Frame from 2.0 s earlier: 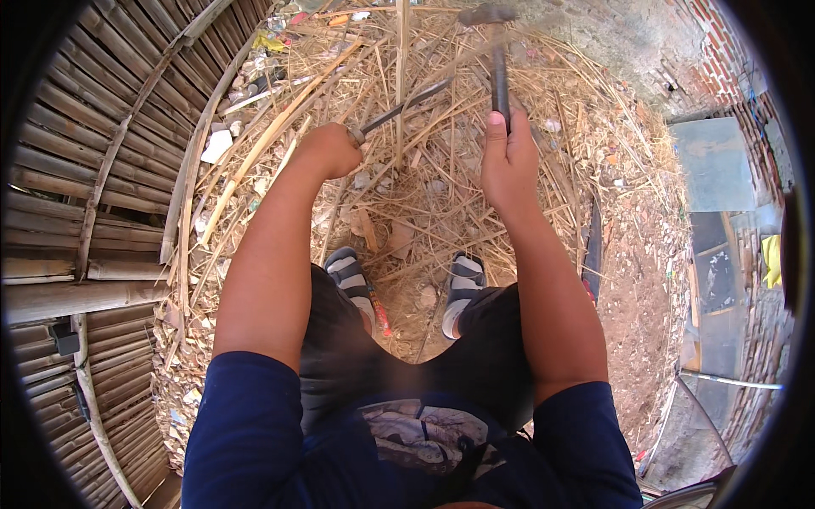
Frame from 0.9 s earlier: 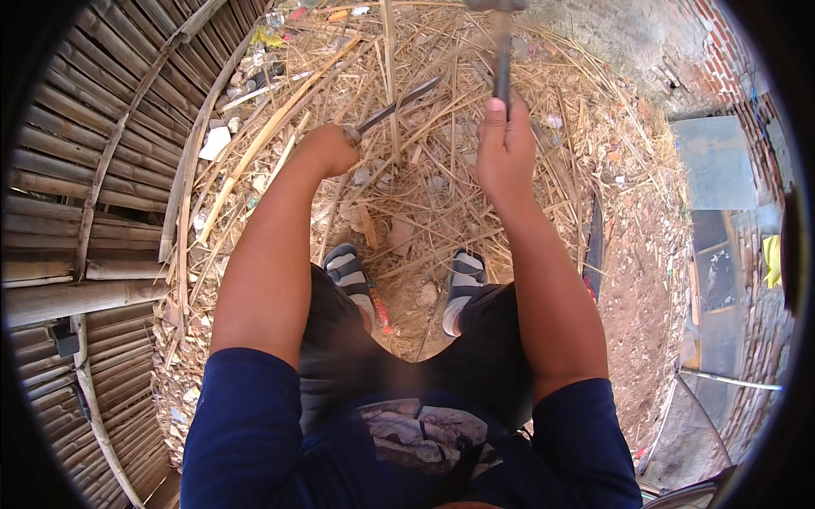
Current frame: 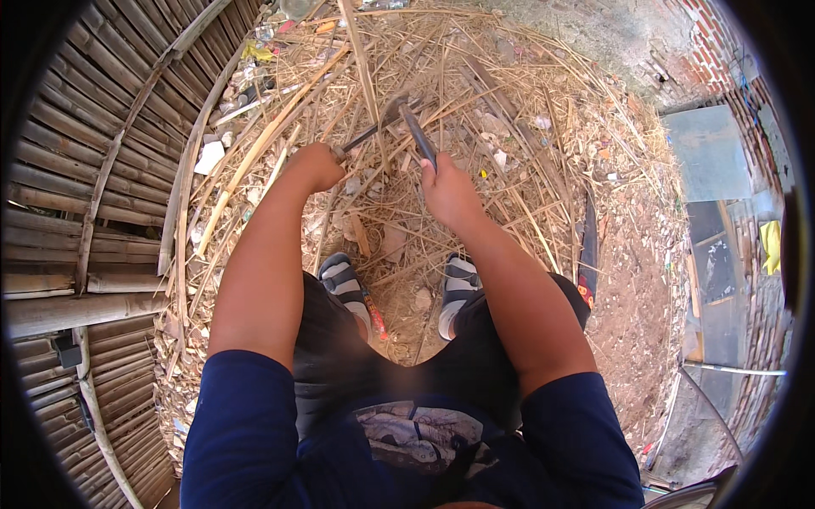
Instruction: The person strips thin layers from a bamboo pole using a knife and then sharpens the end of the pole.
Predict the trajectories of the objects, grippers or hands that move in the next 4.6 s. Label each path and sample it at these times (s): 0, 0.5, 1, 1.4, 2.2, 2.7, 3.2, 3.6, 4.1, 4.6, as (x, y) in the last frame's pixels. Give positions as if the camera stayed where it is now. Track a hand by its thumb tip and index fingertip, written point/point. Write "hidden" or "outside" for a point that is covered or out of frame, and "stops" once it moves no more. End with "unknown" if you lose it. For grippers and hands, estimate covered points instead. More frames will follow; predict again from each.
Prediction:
hammer with dark handle: (415, 129) (479, 93) (489, 87) (448, 110) (446, 114) (470, 89) (445, 112) (418, 141) (416, 148) (472, 75)
long knife with wooden handle: (364, 136) (364, 126) (378, 127) (369, 131) (381, 135) (386, 136) (386, 144) (375, 152) (375, 154) (380, 149)
long split bamboo pole: (360, 61) (349, 54) (381, 59) (365, 56) (385, 65) (385, 65) (394, 68) (374, 74) stops
thin bamboo strip: (437, 53) (384, 29) (426, 45) (408, 41) (449, 56) (452, 61) hidden hidden hidden (434, 58)
left hand: (335, 171)/(328, 165) (332, 169)/(312, 158) (343, 169)/(331, 165) (334, 171)/(323, 166) (345, 174)/(336, 175) (346, 180)/(338, 179) (350, 181)/(342, 181) (344, 185)/(338, 187) (342, 190)/(338, 189) (336, 186)/(334, 187)
right hand: (427, 161)/(437, 172) (483, 130)/(479, 146) (484, 128)/(483, 140) (454, 144)/(458, 156) (448, 151)/(456, 158) (455, 135)/(458, 146) (450, 145)/(453, 157) (429, 169)/(440, 179) (427, 181)/(438, 190) (466, 111)/(459, 133)

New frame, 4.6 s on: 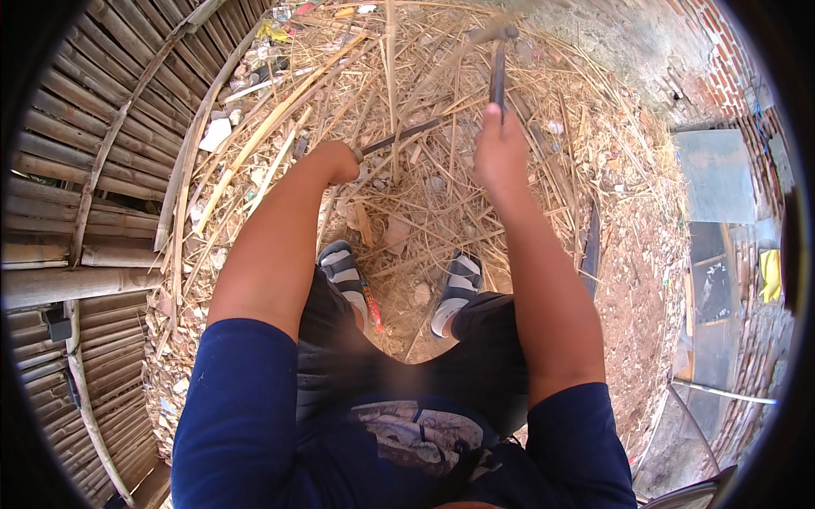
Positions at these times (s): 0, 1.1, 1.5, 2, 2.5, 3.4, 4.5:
hammer with dark handle: (498, 74) (415, 188) (483, 90) (432, 135) (430, 143) (471, 88) (429, 155)
long knife with wooden handle: (395, 139) (386, 136) (393, 137) (390, 147) (386, 147) (395, 147) (393, 158)
long split bamboo pole: (392, 64) (384, 70) (399, 75) (410, 74) (395, 75) (405, 72) (404, 74)
thin bamboo strip: (458, 53) (461, 53) (462, 53) (526, 78) (530, 73) (536, 65) (537, 70)
left hand: (347, 172)/(344, 174) (349, 173)/(345, 177) (356, 172)/(353, 174) (357, 176)/(355, 179) (354, 179)/(352, 181) (358, 181)/(357, 182) (361, 189)/(363, 189)
right hand: (488, 109)/(479, 131) (429, 199)/(441, 205) (481, 124)/(480, 137) (442, 161)/(447, 172) (435, 172)/(443, 181) (466, 130)/(467, 142) (438, 177)/(446, 190)

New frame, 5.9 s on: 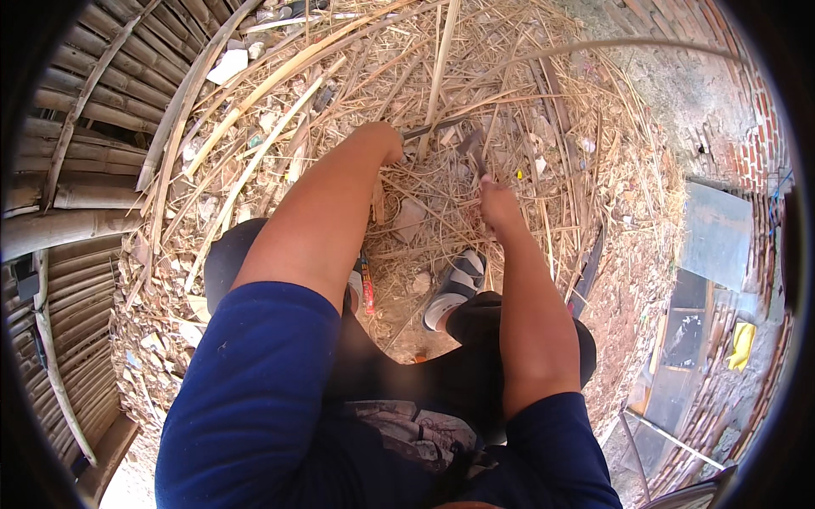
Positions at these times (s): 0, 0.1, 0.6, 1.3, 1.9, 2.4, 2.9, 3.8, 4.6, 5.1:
hammer with dark handle: (479, 159) (526, 103) (480, 130) (499, 114) (491, 120) (450, 163) (455, 163) (481, 142) (477, 143) (494, 117)
long knife with wooden handle: (425, 130) (424, 130) (429, 135) (426, 138) (424, 142) (422, 152) stops
long split bamboo pole: (443, 53) (449, 58) (457, 59) (456, 66) (452, 68) (472, 74) (460, 75) (479, 71) (467, 71) (460, 77)
thin bamboo strip: (592, 45) (598, 58) (593, 94) (583, 104) (593, 90) (596, 100) (598, 111) hidden (606, 150) (607, 205)
left hand: (385, 158)/(386, 156) (386, 159)/(388, 157) (388, 162)/(391, 160) (389, 164)/(393, 159) (391, 171)/(391, 164) (391, 173)/(388, 170) (396, 174)/(392, 170) (395, 177)/(394, 176) (396, 181)/(392, 175) (398, 183)/(393, 176)
right hand: (486, 176)/(484, 193) (516, 143)/(504, 155) (483, 157)/(480, 172) (492, 145)/(486, 160) (488, 150)/(482, 165) (455, 181)/(459, 196) (456, 186)/(462, 199) (478, 171)/(471, 184) (469, 171)/(469, 183) (483, 153)/(473, 166)

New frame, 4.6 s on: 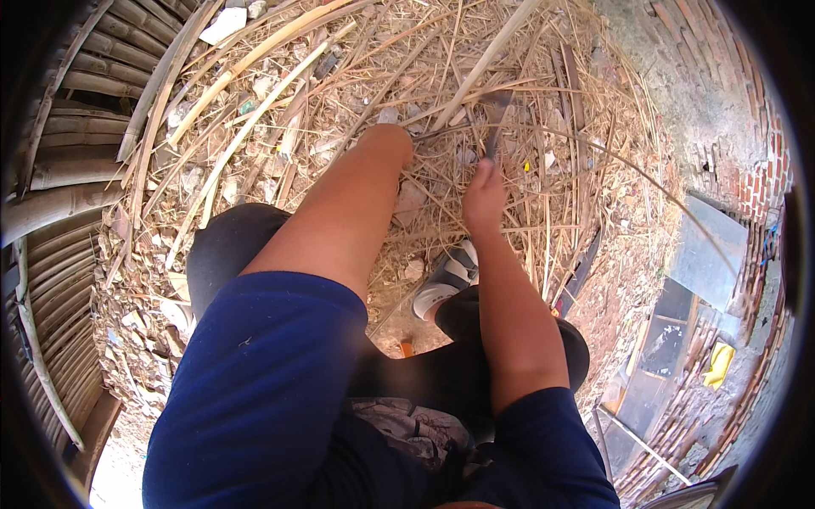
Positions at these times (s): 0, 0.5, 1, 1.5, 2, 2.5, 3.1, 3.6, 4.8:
hammer with dark handle: (492, 132) (515, 109) (490, 128) (469, 140) (454, 147) (460, 152) (454, 150) (433, 155) (492, 155)
long knife with wooden handle: (433, 134) (432, 136) (432, 138) (428, 139) (422, 138) (423, 137) (420, 139) (414, 147) hidden
long split bamboo pole: (490, 55) (482, 59) (478, 58) (459, 56) (436, 60) (426, 59) (422, 60) (282, 70) (475, 46)
thin bamboo strip: (624, 162) (615, 217) (626, 192) (598, 276) (576, 254) (574, 251) (576, 251) (479, 257) (505, 278)
left hand: (399, 161)/(394, 154) (401, 164)/(395, 155) (398, 163)/(392, 159) (396, 165)/(390, 157) (392, 165)/(389, 161) (392, 164)/(388, 159) (392, 165)/(387, 160) (396, 167)/(389, 162) (438, 167)/(416, 140)
right hand: (480, 161)/(477, 173) (498, 145)/(484, 157) (481, 161)/(470, 175) (467, 169)/(457, 189) (458, 171)/(455, 188) (460, 176)/(459, 192) (453, 178)/(452, 194) (433, 185)/(433, 199) (466, 263)/(510, 155)

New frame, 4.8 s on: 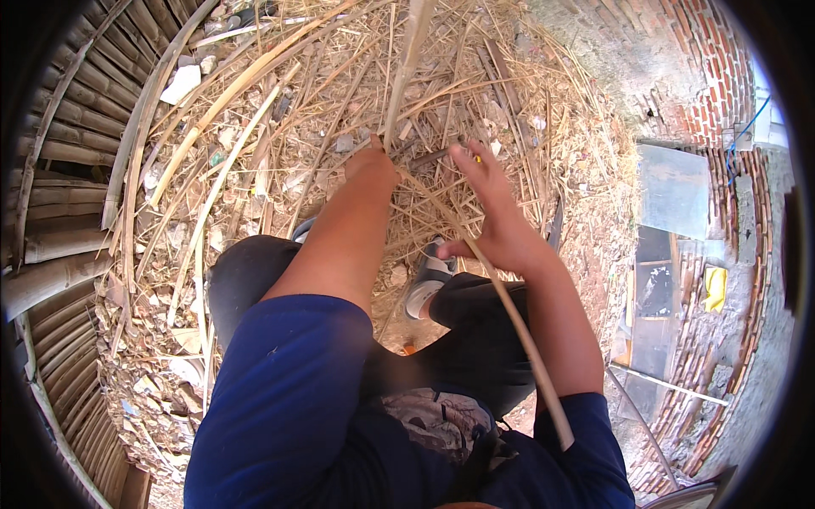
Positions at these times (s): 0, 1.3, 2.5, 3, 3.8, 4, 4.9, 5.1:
long knife with wooden handle: hidden (432, 206) (432, 206) (404, 181) (373, 164) (373, 166) (383, 123) (378, 122)
long split bamboo pole: (407, 64) (422, 16) (501, 91) (434, 53) (444, 88) (406, 93) (400, 74) (413, 91)
thin bamboo strip: (481, 257) (589, 169) (614, 205) (522, 100) stops
left hand: (399, 178)/(373, 159) (438, 69)/(417, 48) (546, 49)/(500, 47) (473, 5)/(426, 18) outside outside outside outside
right hand: (442, 247)/(455, 150) (536, 146)/(509, 148) (567, 157)/(542, 144) (400, 204)/(417, 192) (376, 188)/(386, 184) (377, 192)/(381, 195) (385, 161)/(385, 165) (384, 160)/(386, 165)

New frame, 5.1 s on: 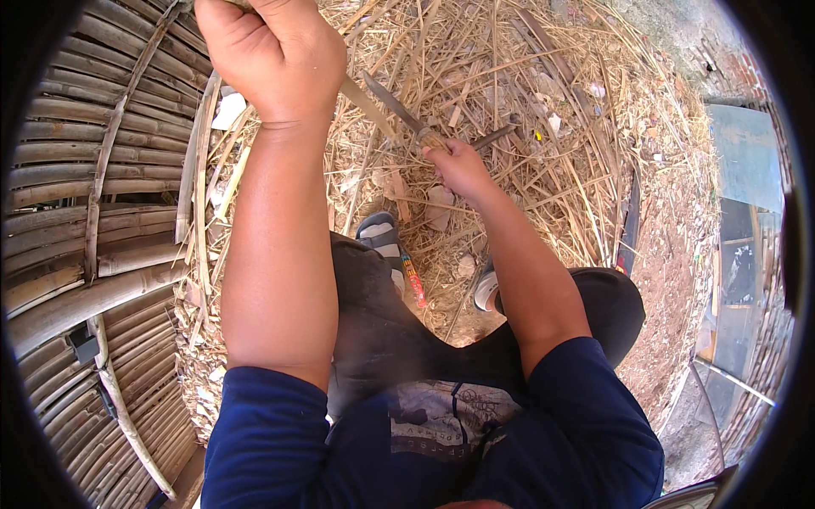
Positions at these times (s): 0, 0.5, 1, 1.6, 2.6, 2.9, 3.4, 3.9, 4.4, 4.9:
long knife with wooden handle: (405, 115) (403, 92) (418, 141) (404, 94) (425, 121) (417, 146) (421, 168) (436, 160) (462, 64) (559, 89)
long split bamboo pole: (346, 87) (334, 79) (321, 72) (317, 77) (295, 64) (294, 70) (291, 74) (261, 81) (178, 76) (228, 89)
thin bamboo strip: (517, 58) (517, 58) (517, 58) (517, 58) (517, 58) (517, 58) (517, 58) (517, 58) outside outside
left hand: outside outside outside outside (172, 16)/(219, 16) (184, 13)/(225, 16) (180, 15)/(223, 19) (115, 64)/(158, 50) unknown
right hand: (425, 150)/(431, 154) (427, 131)/(437, 140) (426, 181)/(440, 176) (420, 146)/(426, 150) (438, 161)/(440, 175) (430, 176)/(444, 189) (430, 196)/(444, 198) (451, 183)/(443, 202) (475, 121)/(495, 124) (550, 121)/(554, 133)

